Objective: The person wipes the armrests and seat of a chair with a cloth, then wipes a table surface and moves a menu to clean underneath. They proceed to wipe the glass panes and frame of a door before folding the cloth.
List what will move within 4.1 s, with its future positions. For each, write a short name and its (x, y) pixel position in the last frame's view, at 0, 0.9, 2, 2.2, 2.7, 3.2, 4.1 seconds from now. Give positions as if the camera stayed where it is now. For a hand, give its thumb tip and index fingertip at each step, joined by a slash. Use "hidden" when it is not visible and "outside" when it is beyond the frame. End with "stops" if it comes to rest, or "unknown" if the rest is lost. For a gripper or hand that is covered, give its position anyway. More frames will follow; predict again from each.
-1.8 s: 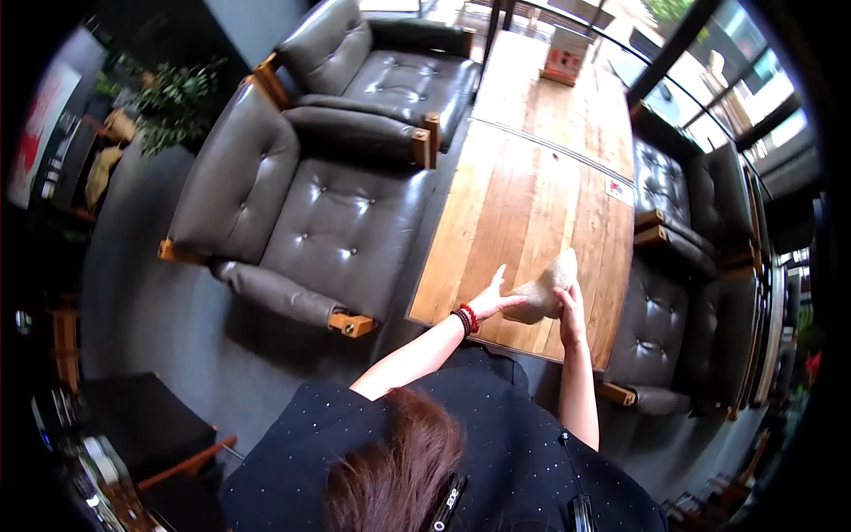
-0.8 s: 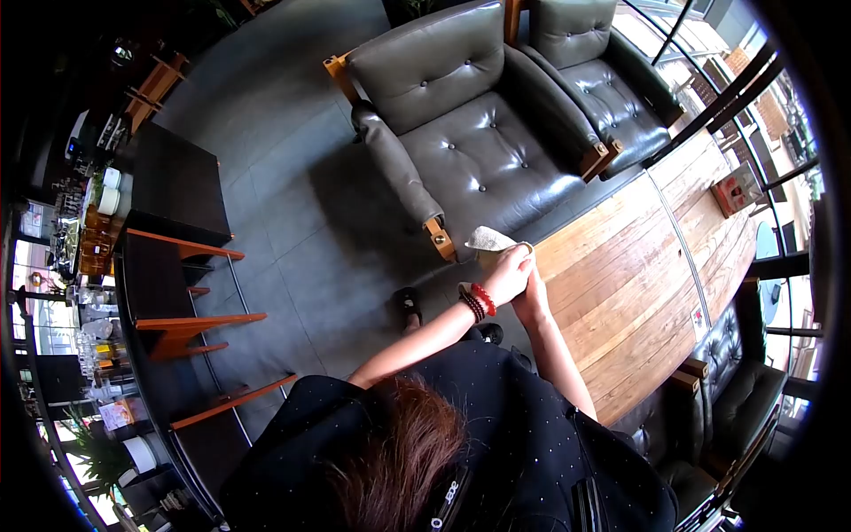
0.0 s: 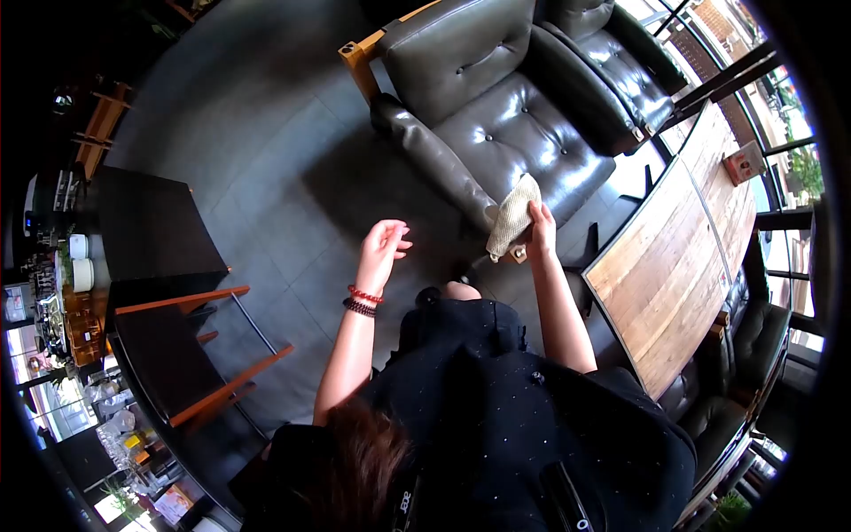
beige cleaning cloth: (512, 217) (412, 117) outside outside outside (434, 71) (521, 0)
left hand: (399, 227)/(404, 226) (357, 124)/(363, 127) (438, 9)/outside (447, 17)/outside (448, 18)/outside (448, 20)/outside outside
right hand: (532, 203)/(525, 199) (411, 128)/(411, 117) outside outside outside (445, 58)/(464, 64) outside

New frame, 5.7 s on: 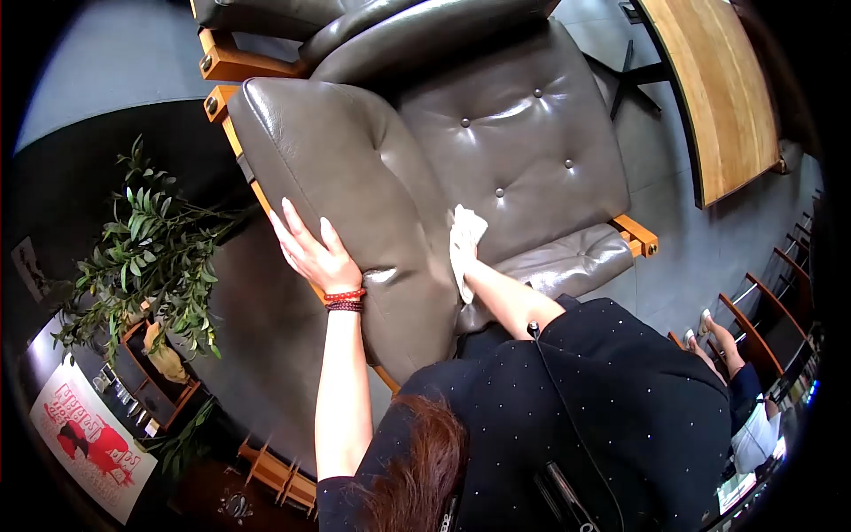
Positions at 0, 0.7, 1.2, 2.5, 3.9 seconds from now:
beige cleaning cloth: (463, 246) (497, 98) (427, 96) (460, 166) (629, 187)
right hand: (456, 230)/(460, 214) (496, 92)/(495, 87) (414, 109)/(402, 100) (443, 188)/(435, 173) (628, 186)/(629, 190)

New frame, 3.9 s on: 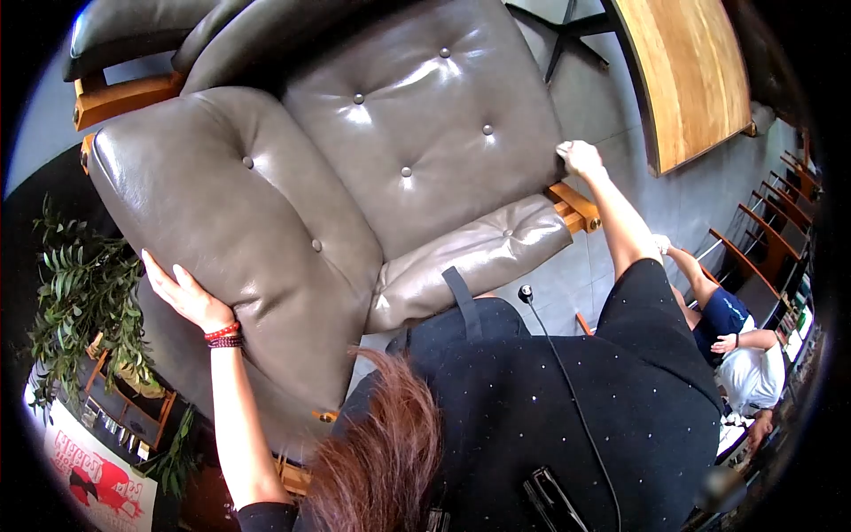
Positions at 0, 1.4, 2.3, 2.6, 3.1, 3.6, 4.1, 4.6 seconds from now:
beige cleaning cloth: (565, 152) (328, 99) outside (202, 48) outside (310, 5) (337, 214) (326, 199)
right hand: (564, 151)/(565, 155) (346, 114)/(341, 97) (328, 13)/outside (229, 43)/(221, 41) outside (313, 9)/(313, 6) (339, 213)/(341, 213) (626, 313)/(608, 320)

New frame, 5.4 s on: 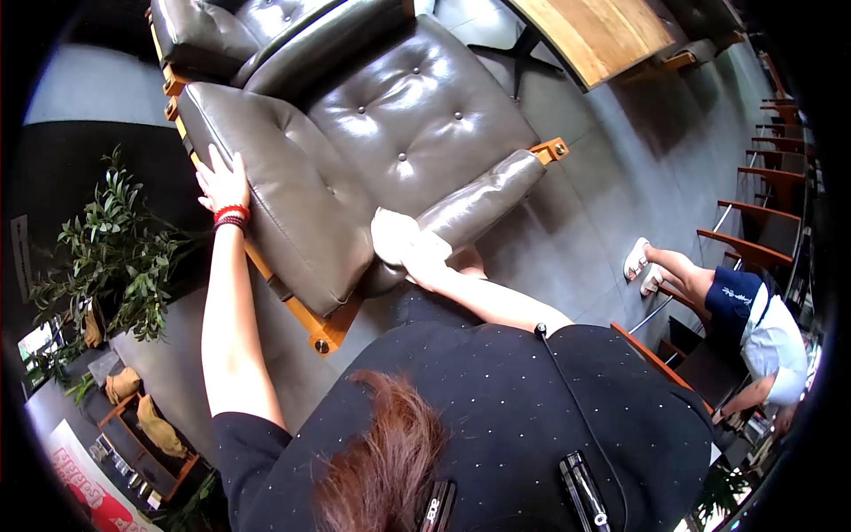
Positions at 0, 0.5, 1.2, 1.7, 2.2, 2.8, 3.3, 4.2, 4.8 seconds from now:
beige cleaning cloth: (402, 239) (509, 181) (645, 187) (693, 148) (717, 79) (723, 53) (721, 33) (715, 14) outside
left hand: (243, 157)/(213, 146) (305, 205)/(289, 180) (622, 190)/(612, 192) (697, 136)/(691, 133) (709, 56)/(707, 65) (712, 40)/(710, 40) (726, 35)/(722, 36) (717, 12)/(714, 11) outside
right hand: (402, 251)/(401, 243) (509, 205)/(508, 188) (659, 188)/(652, 182) (715, 166)/(694, 155) (729, 98)/(723, 91) (734, 59)/(730, 57) (729, 39)/(724, 39) (723, 24)/(714, 14) (711, 6)/(708, 4)

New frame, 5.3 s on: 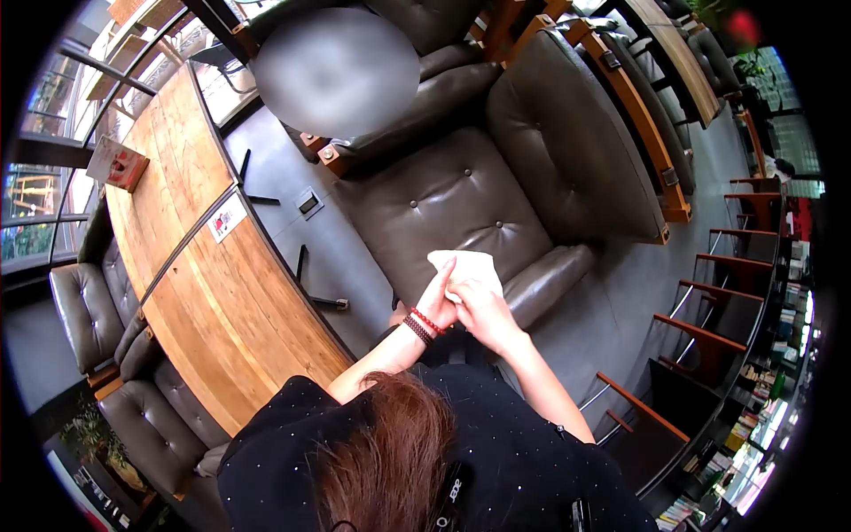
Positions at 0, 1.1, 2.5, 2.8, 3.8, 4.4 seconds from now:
beige cleaning cloth: (469, 271) (341, 209) (425, 217) (401, 233) (538, 233) (491, 292)
left hand: (450, 259)/(473, 263) (354, 205)/(336, 209) (433, 238)/(432, 219) (426, 242)/(406, 228) (541, 251)/(545, 242) (498, 291)/(491, 297)
right hand: (462, 302)/(456, 286) (572, 259)/(586, 245) (553, 260)/(579, 259) stops

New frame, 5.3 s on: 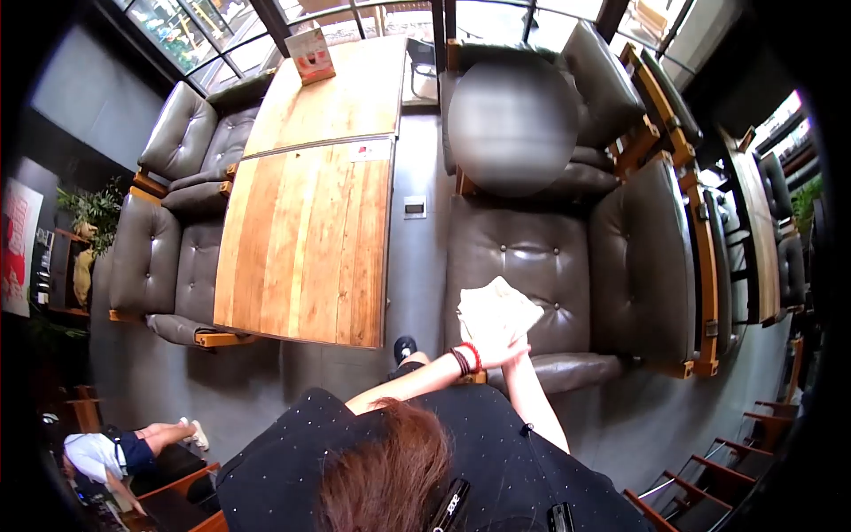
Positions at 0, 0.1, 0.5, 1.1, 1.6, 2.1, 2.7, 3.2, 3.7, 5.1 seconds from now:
beige cleaning cloth: (499, 311) (500, 313) (472, 304) (396, 247) (318, 235) (336, 190) (361, 121) (364, 90) (376, 120) (378, 101)
left hand: (523, 342)/(523, 313) (506, 345)/(507, 309) (345, 308)/(337, 289) (330, 326)/(312, 306) (332, 296)/(308, 291) (335, 293)/(307, 294) (323, 258)/(293, 265) (351, 192)/(327, 193) (350, 191)/(328, 191) unknown
right hand: (524, 303)/(502, 294) (526, 305)/(503, 292) (489, 290)/(474, 279) (412, 223)/(391, 224) (325, 259)/(311, 245) (341, 213)/(327, 200) (365, 133)/(356, 124) (367, 106)/(359, 96) (383, 134)/(369, 126) (382, 113)/(373, 100)

